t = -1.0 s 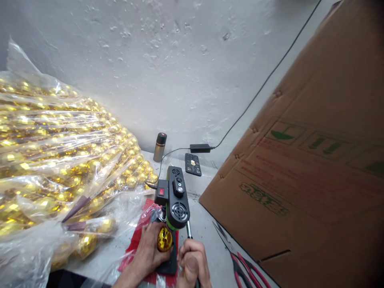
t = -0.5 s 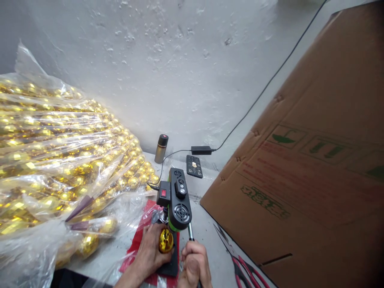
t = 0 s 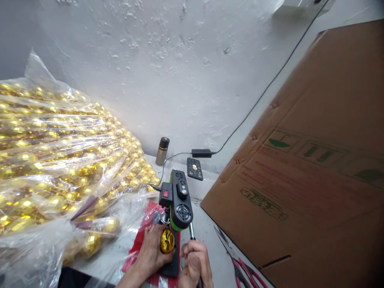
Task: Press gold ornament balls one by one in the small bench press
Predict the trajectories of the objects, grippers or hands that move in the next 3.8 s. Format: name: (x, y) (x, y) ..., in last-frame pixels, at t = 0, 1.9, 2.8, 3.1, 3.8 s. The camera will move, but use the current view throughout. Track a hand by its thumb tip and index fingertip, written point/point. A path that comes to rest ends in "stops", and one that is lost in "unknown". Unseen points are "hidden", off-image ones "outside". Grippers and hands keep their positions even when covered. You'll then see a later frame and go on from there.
press lever with black grip: (196, 256) (197, 253) (198, 255) (198, 255) (204, 252)
gold ornament ball: hidden hidden (155, 236) (160, 236) (165, 237)
right hand: (195, 254)/(183, 268) (194, 244)/(185, 253) (193, 247)/(184, 259) (193, 247)/(184, 257) (198, 235)/(189, 248)

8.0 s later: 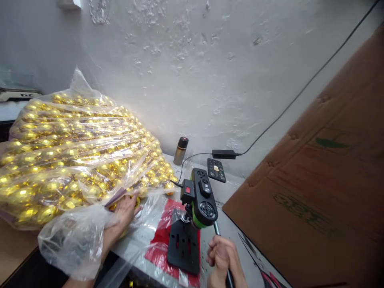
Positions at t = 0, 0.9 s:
gold ornament ball: (134, 202) (169, 232)
left hand: (136, 205)/(137, 194) (176, 234)/(171, 222)

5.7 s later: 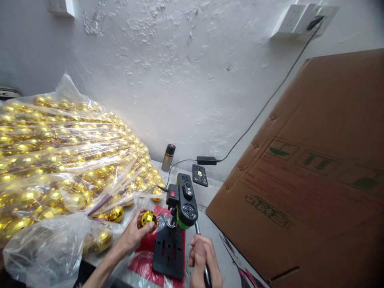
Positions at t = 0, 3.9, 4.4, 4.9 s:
gold ornament ball: (148, 221) (173, 245) hidden hidden
gold ornament ball: (116, 214) (116, 214) (116, 214) (145, 217)
left hand: (152, 221)/(150, 212) (175, 263)/(174, 236) (125, 211)/(123, 210) (147, 212)/(145, 210)

